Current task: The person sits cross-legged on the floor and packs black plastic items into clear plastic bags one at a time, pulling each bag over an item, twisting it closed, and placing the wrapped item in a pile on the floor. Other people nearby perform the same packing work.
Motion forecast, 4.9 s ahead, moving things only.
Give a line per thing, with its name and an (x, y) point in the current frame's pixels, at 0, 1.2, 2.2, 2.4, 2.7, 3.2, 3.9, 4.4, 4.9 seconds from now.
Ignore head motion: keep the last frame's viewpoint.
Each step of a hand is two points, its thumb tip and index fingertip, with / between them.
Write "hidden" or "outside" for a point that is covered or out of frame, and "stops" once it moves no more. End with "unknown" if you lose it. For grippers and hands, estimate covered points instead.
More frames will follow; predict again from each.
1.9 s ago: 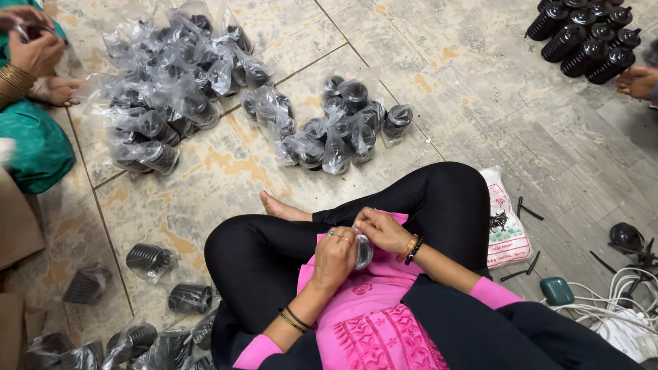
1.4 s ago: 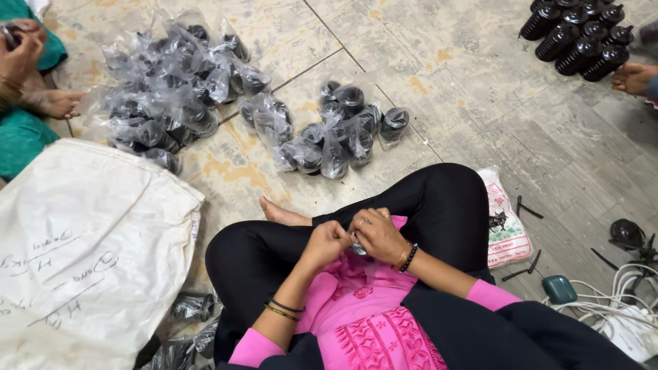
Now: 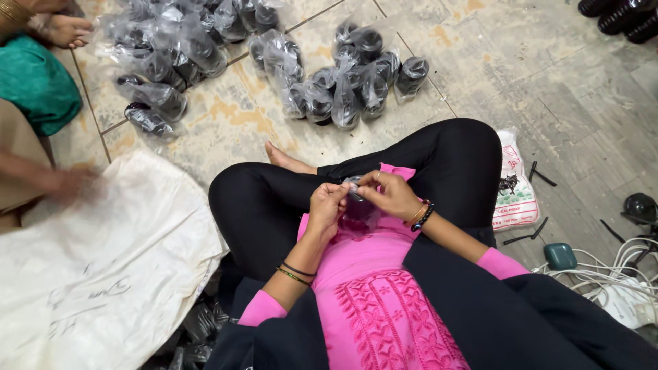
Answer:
black ribbed plastic item in clear bag: (357, 199) (353, 188) (356, 209) (354, 212) (354, 213) (352, 219) (354, 218) (341, 208) (345, 199)
left hand: (346, 184)/(341, 190) (344, 190)/(340, 188) (353, 195)/(352, 190) (346, 196)/(346, 190) (343, 197)/(341, 192) (342, 198)/(339, 197) (343, 196)/(341, 193) (335, 190)/(338, 192) (337, 193)/(333, 192)
right hand: (362, 191)/(361, 184) (365, 181)/(369, 181) (359, 191)/(357, 185) (354, 197)/(347, 189) (351, 196)/(343, 189) (348, 198)/(349, 195) (348, 194)/(347, 192) (344, 197)/(343, 191) (351, 187)/(359, 189)

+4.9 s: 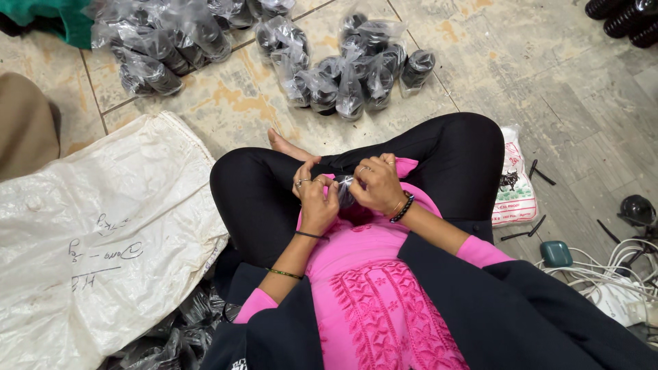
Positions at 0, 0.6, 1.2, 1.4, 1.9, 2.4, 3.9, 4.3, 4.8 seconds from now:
black ribbed plastic item in clear bag: (345, 192) (186, 299) hidden hidden hidden hidden hidden hidden hidden
black ribbed plastic item in clear bag: (350, 100) (350, 100) (348, 105) (360, 113) (350, 152) (360, 183) (352, 199) (362, 184) (351, 186)
left hand: (337, 186)/(333, 185) (181, 279)/(179, 280) (326, 132)/(327, 133) (338, 123)/(341, 123) (326, 141)/(331, 142) (334, 155)/(337, 163) (325, 195)/(320, 191) (348, 201)/(336, 199) (331, 190)/(327, 177)
right hand: (352, 181)/(360, 183) (351, 135)/(365, 114) (337, 121)/(348, 106) (347, 140)/(359, 117) (346, 161)/(342, 139) (361, 200)/(355, 166) (379, 219)/(380, 210) (391, 179)/(394, 172) (377, 179)/(378, 174)

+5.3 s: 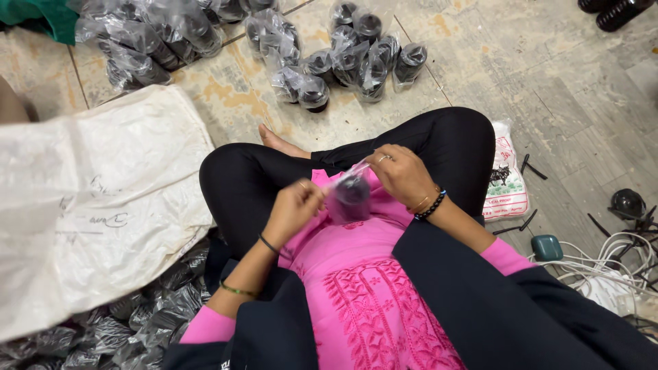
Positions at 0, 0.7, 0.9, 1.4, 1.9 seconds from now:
left hand: (325, 192)/(324, 198) (354, 194)/(344, 196) (349, 186)/(337, 189) (346, 175)/(341, 178) (343, 168)/(336, 171)
right hand: (370, 167)/(371, 164) (357, 180)/(355, 175) (352, 177)/(352, 170) (353, 178)/(355, 174) (356, 180)/(358, 178)

